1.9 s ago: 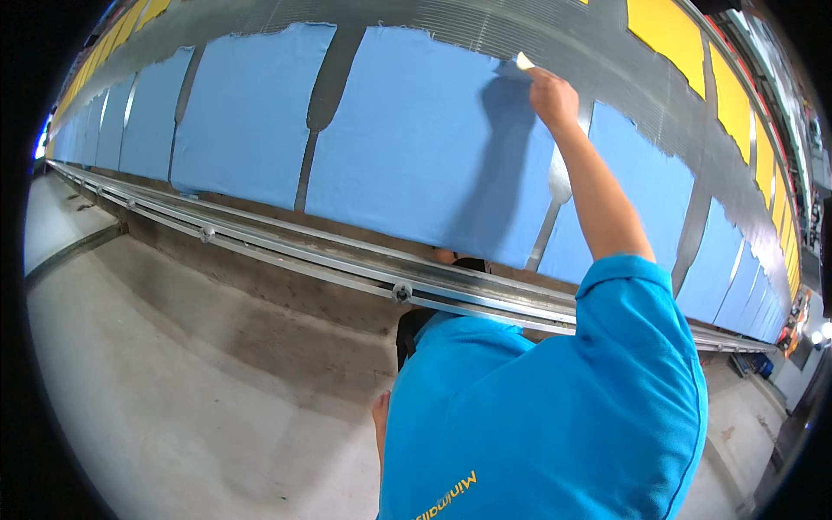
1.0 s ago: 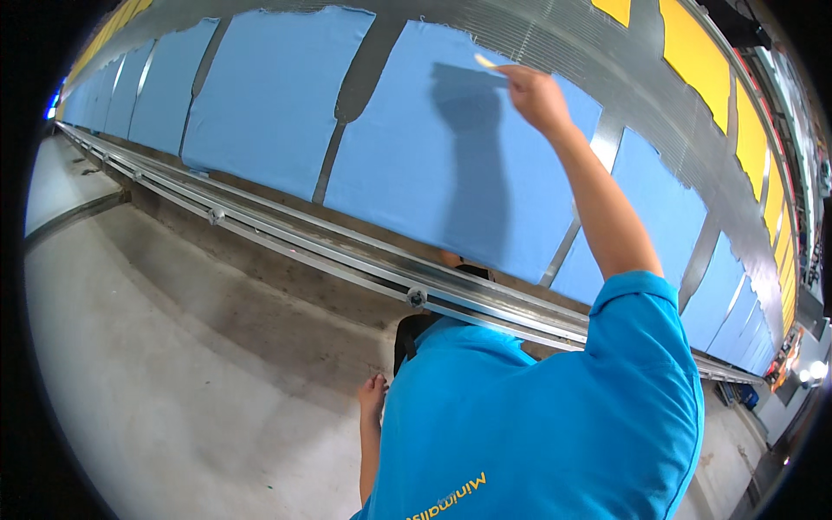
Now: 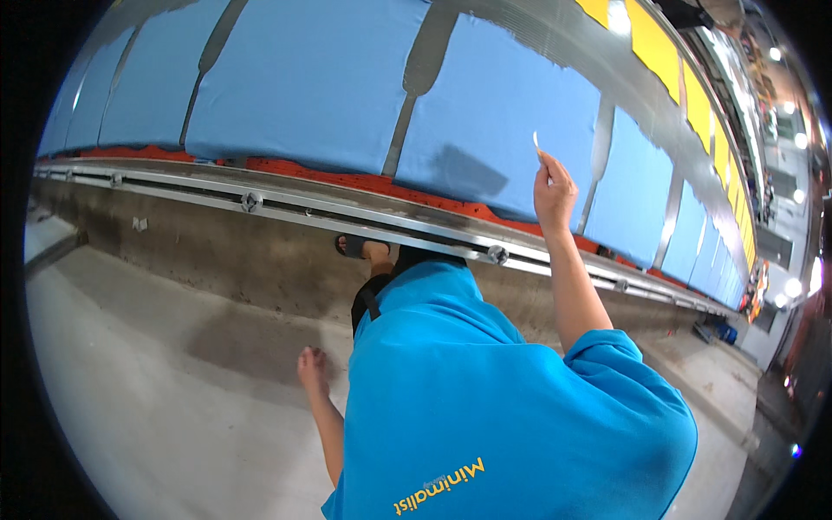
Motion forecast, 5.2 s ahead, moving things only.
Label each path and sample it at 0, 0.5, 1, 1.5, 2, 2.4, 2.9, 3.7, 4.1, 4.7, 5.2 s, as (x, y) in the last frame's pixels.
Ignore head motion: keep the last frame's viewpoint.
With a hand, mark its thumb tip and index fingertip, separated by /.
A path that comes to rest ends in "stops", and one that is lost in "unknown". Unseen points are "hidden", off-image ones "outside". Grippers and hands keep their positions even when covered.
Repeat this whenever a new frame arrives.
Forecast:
small yellow scraper card: (537, 144) (386, 133) (361, 28) (342, 30) (377, 9) (294, 2) (264, 15) (170, 75) (137, 116) (99, 100) (97, 104)
left hand: (304, 348)/(310, 345) (291, 331)/(296, 333) (229, 340)/(237, 342) (203, 293)/(210, 296) (213, 288)/(220, 292) (208, 297)/(215, 301) (211, 298)/(220, 301) (149, 298)/(158, 299) (163, 306)/(169, 311) (94, 271)/(102, 273) (122, 301)/(128, 306)
right hand: (547, 168)/(544, 153) (395, 139)/(393, 133) (376, 38)/(372, 34) (361, 32)/(352, 26) (391, 15)/(387, 8) (311, 11)/(302, 4) (280, 20)/(272, 16) (176, 80)/(177, 76) (142, 127)/(140, 120) (101, 104)/(102, 103) (95, 117)/(98, 114)

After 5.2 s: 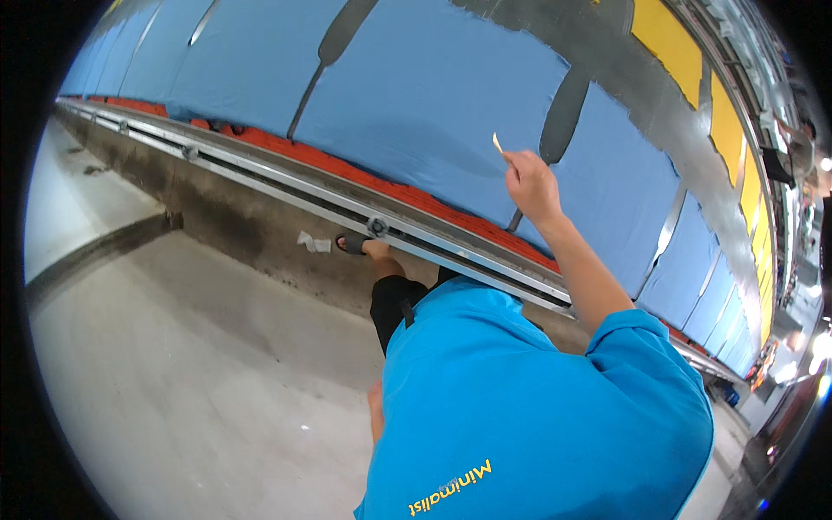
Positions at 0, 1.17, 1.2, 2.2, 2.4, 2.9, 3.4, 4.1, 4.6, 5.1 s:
small yellow scraper card: (499, 146) (428, 18) (411, 21) (283, 13) (232, 83) (208, 93) (174, 119) (191, 1) (172, 58) (161, 26)
left hand: (385, 376)/(387, 378) (245, 283)/(252, 287) (238, 274)/(246, 277) (217, 269)/(225, 275) (191, 249)/(200, 253) (177, 257)/(184, 262) (142, 221)/(149, 224) (140, 213)/(147, 218) (135, 216)/(141, 220) (123, 203)/(128, 208)
right hand: (507, 175)/(500, 166) (439, 33)/(433, 25) (431, 31)/(424, 22) (291, 18)/(291, 18) (246, 75)/(244, 73) (218, 89)/(216, 85) (188, 106)/(186, 103) (195, 3)/outside (173, 63)/(173, 57) (160, 31)/(163, 27)

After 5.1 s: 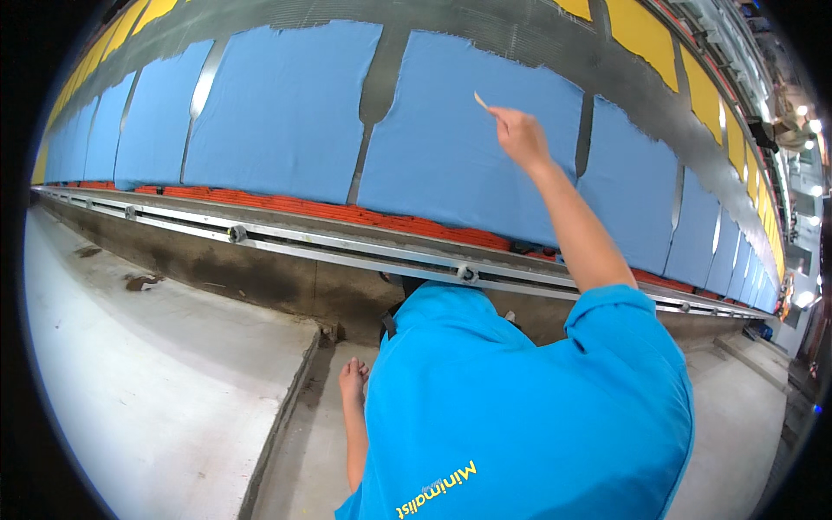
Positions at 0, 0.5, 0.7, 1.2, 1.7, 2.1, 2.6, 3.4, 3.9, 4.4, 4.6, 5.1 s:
small yellow scraper card: (482, 103) (456, 135) (540, 96) (500, 68) (491, 43) (407, 119) (240, 238) (195, 221) (210, 195) (262, 34) (257, 26) (247, 35)
left hand: (354, 358)/(357, 359) (339, 334)/(341, 335) (342, 339)/(343, 342) (327, 320)/(329, 321) (345, 350)/(347, 353) (328, 313)/(331, 311) (234, 264)/(245, 261) (193, 242)/(200, 242) (207, 217)/(215, 218) (191, 268)/(207, 271) (215, 323)/(226, 329) (223, 332)/(233, 338)
right hand: (501, 117)/(493, 109) (487, 135)/(474, 126) (547, 116)/(539, 103) (511, 90)/(506, 80) (505, 56)/(500, 50) (422, 119)/(418, 123) (244, 227)/(243, 235) (200, 212)/(199, 221) (213, 179)/(210, 189) (265, 36)/(268, 33) (265, 29)/(266, 27) (248, 45)/(247, 41)

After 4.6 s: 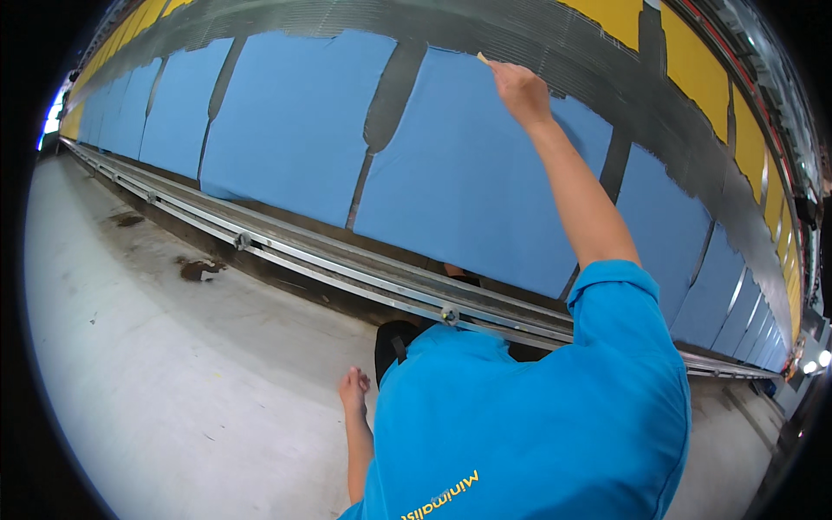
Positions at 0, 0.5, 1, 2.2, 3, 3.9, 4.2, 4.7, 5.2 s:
small yellow scraper card: (484, 60) (463, 63) (271, 195) (222, 43) (173, 108) (144, 154) (133, 105) (134, 75) (121, 150)
left hand: (353, 366)/(363, 370) (349, 368)/(356, 372) (252, 330)/(259, 331) (196, 295)/(203, 299) (146, 254)/(152, 257) (133, 212)/(138, 216) (131, 220)/(136, 223) (134, 249)/(139, 254) (132, 230)/(138, 234)
right hand: (497, 72)/(494, 66) (465, 78)/(460, 69) (287, 194)/(276, 189) (225, 43)/(225, 38) (176, 116)/(173, 111) (143, 160)/(143, 155) (133, 109)/(133, 106) (136, 78)/(136, 76) (123, 150)/(122, 147)

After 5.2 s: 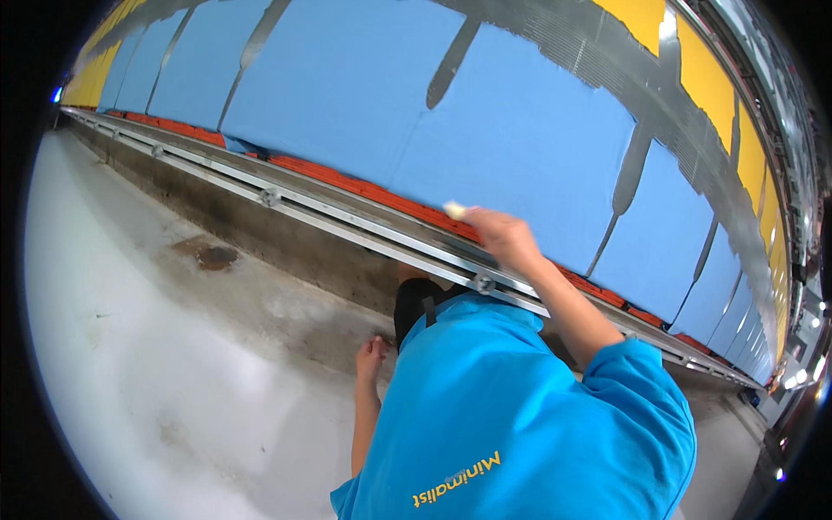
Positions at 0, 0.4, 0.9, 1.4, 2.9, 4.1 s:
small yellow scraper card: (456, 211) (483, 169) (391, 103) (451, 22) (360, 74) (197, 83)
left hand: (377, 337)/(382, 340) (299, 312)/(305, 314) (313, 334)/(315, 341) (243, 294)/(251, 298) (225, 276)/(233, 281) (171, 260)/(178, 265)
right hand: (488, 222)/(476, 211) (487, 191)/(486, 182) (404, 123)/(394, 113) (452, 38)/(453, 31) (362, 84)/(364, 77) (198, 91)/(196, 82)

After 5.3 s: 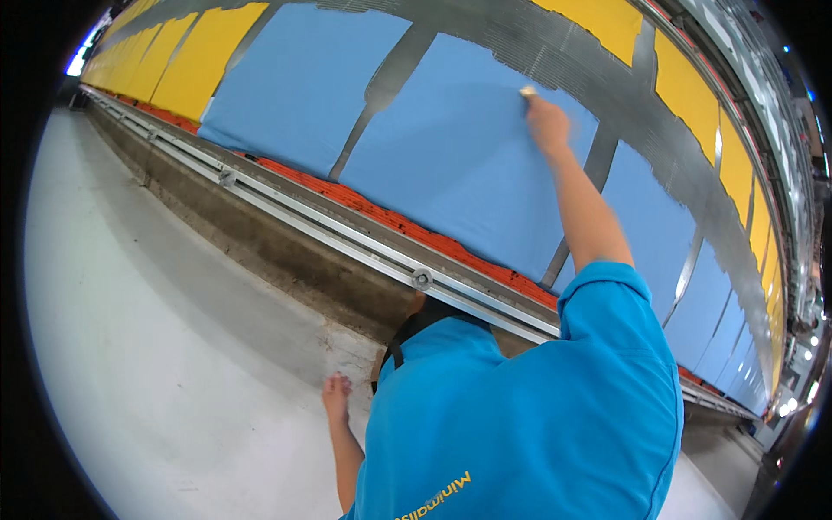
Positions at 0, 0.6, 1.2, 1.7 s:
small yellow scraper card: (528, 94) (557, 99) (452, 78) (401, 151)
left hand: (339, 374)/(345, 376) (354, 376)/(358, 378) (320, 293)/(326, 294) (352, 380)/(356, 383)
right hand: (538, 100)/(537, 96) (567, 105)/(565, 96) (462, 95)/(452, 85) (418, 163)/(403, 150)

